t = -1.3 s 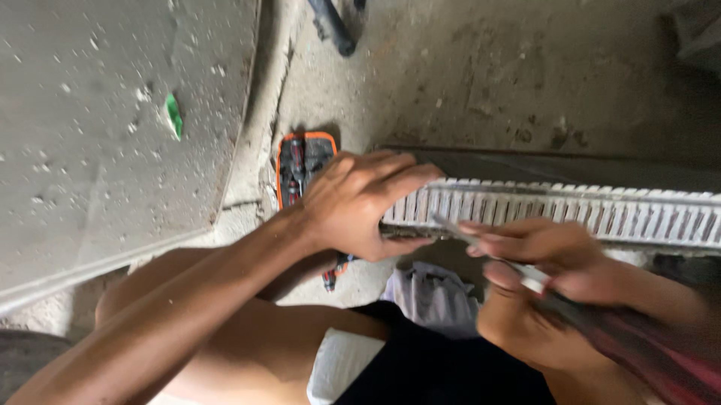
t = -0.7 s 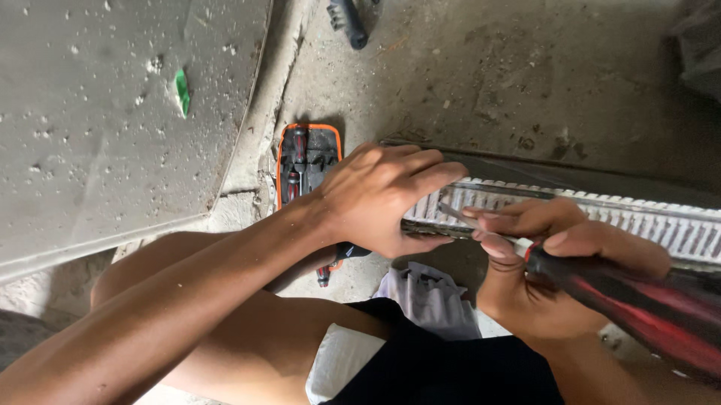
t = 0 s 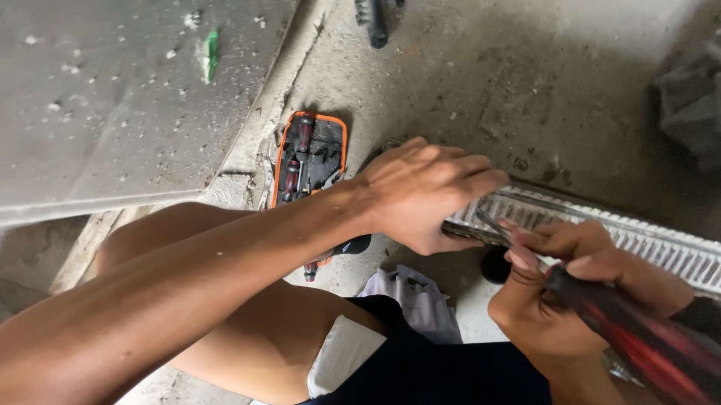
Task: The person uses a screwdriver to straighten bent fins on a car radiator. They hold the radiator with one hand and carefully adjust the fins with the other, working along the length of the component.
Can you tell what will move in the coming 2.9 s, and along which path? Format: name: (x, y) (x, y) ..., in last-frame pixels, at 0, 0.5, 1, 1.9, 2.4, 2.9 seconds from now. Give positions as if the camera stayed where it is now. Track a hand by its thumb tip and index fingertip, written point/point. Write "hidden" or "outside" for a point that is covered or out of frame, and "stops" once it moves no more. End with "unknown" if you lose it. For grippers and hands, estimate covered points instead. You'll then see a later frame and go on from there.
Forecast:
red and black screwdriver: (603, 309) (622, 249) (657, 247) (717, 256) outside (678, 223)
car radiator: (552, 222) (519, 228) (514, 223) (490, 214) stops
left hand: (473, 242)/(496, 177) (451, 251)/(476, 185) (452, 244)/(465, 186) (440, 233)/(455, 181) (444, 235)/(473, 169) (448, 232)/(462, 179)
right hand: (512, 247)/(573, 253) (524, 238)/(580, 222) (622, 209)/(599, 211) (626, 207)/(598, 230) (660, 213)/(623, 223) (599, 217)/(573, 238)

